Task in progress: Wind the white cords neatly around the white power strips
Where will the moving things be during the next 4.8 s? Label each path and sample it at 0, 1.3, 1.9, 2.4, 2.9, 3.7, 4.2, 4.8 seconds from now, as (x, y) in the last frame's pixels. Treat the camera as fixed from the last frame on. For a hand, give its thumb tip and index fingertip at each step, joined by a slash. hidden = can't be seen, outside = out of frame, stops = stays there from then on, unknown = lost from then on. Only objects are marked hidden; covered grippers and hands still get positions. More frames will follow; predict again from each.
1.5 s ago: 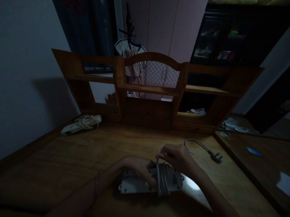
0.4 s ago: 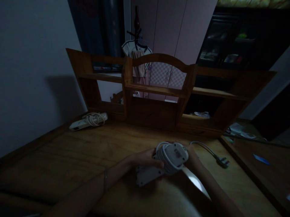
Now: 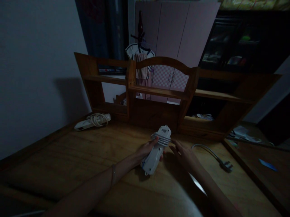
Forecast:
white power strip with cord: (157, 150) (158, 152) (158, 152) (158, 152) (160, 154) (163, 157) (156, 148) (154, 144)
left hand: (157, 137)/(164, 146) (159, 139)/(166, 153) (159, 139)/(166, 150) (162, 141)/(164, 148) (167, 149)/(167, 153) (170, 157)/(171, 157) (164, 144)/(162, 146) (159, 137)/(159, 139)
right hand: (173, 147)/(170, 142) (170, 150)/(170, 150) (171, 150)/(168, 151) (170, 149)/(172, 153) (174, 150)/(170, 149) (179, 150)/(172, 143) (179, 152)/(169, 143) (177, 152)/(168, 144)

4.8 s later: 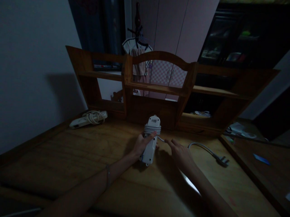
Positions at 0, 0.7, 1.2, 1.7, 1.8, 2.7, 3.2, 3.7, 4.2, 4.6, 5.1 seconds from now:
white power strip with cord: (151, 140) (150, 143) (152, 140) (156, 138) (156, 139) (158, 140) (157, 141) (163, 149) (168, 162) (172, 175) (169, 166)
left hand: (156, 133)/(156, 136) (155, 135)/(155, 142) (156, 135)/(155, 138) (161, 140)/(156, 135) (162, 141)/(156, 134) (158, 145)/(157, 131) (157, 148)/(156, 132) (164, 158)/(163, 146) (164, 159)/(169, 156) (166, 169)/(169, 168) (162, 160)/(168, 156)
right hand: (174, 149)/(165, 141) (176, 150)/(166, 141) (171, 146)/(167, 143) (171, 148)/(168, 148) (170, 148)/(167, 148) (164, 150)/(166, 152) (165, 155)/(161, 154) (172, 154)/(176, 152) (182, 147)/(189, 146) (179, 150)/(187, 150) (178, 147)/(181, 147)

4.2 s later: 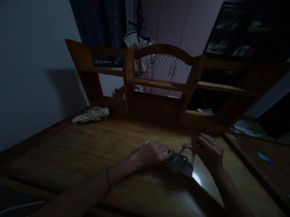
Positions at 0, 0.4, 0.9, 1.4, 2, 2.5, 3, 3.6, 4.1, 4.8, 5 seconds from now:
white power strip with cord: (170, 160) (175, 172) (172, 163) (169, 153) (148, 130) (153, 134) (158, 142) (158, 139) (159, 142) (161, 139) (161, 137)
left hand: (166, 156)/(171, 153) (169, 166)/(171, 165) (164, 157)/(171, 153) (168, 162)/(170, 144) (153, 127)/(152, 128) (157, 130)/(157, 134) (162, 137)/(163, 143) (165, 140)/(162, 143) (168, 146)/(164, 145) (158, 146)/(159, 137) (154, 140)/(158, 133)
right hand: (186, 144)/(193, 144) (182, 147)/(190, 147) (181, 145)/(184, 145) (182, 142)/(182, 143) (173, 144)/(172, 143) (173, 146)/(172, 143) (174, 149)/(173, 143) (175, 153)/(174, 145) (174, 151)/(172, 144) (167, 153)/(165, 153) (164, 153)/(163, 149)

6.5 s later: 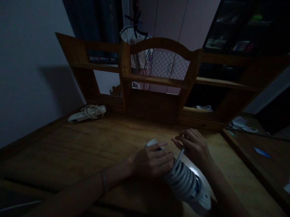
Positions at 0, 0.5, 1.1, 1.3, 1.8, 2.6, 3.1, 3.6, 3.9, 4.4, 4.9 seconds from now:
white power strip with cord: (176, 173) (164, 144) (156, 139) (155, 139) (156, 138) (164, 138) (163, 140) (164, 139) stops
left hand: (168, 166)/(172, 164) (165, 152)/(162, 134) (158, 133)/(160, 138) (159, 133)/(161, 138) (160, 134)/(161, 136) (161, 135)/(163, 131) (164, 139)/(164, 131) (165, 141)/(162, 132) (165, 141)/(164, 132) (163, 140)/(162, 131) (153, 128)/(162, 132)
right hand: (176, 142)/(177, 142) (169, 146)/(168, 144) (168, 143)/(168, 139) (168, 144)/(167, 137) (168, 146)/(166, 137) (174, 134)/(171, 125) (163, 147)/(167, 130) (164, 146)/(168, 132) (165, 146)/(168, 130) stops

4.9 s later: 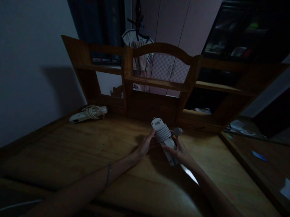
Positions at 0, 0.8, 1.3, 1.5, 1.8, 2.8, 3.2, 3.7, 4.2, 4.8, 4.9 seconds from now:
left hand: (154, 129)/(163, 133) (156, 132)/(159, 132) (159, 135)/(160, 132) (159, 135)/(160, 132) (159, 134)/(161, 131) (158, 133)/(160, 131) (158, 133)/(160, 132) (160, 137)/(162, 132) (161, 137)/(163, 131) (164, 140)/(161, 131) (164, 141)/(161, 131)

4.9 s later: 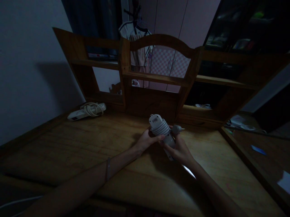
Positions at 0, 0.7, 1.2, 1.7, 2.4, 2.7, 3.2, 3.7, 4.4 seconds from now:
right hand: (164, 143)/(169, 126) (163, 145)/(166, 128) (162, 146)/(166, 128) (162, 146)/(166, 129) (163, 146)/(165, 129) (162, 146)/(165, 130) stops

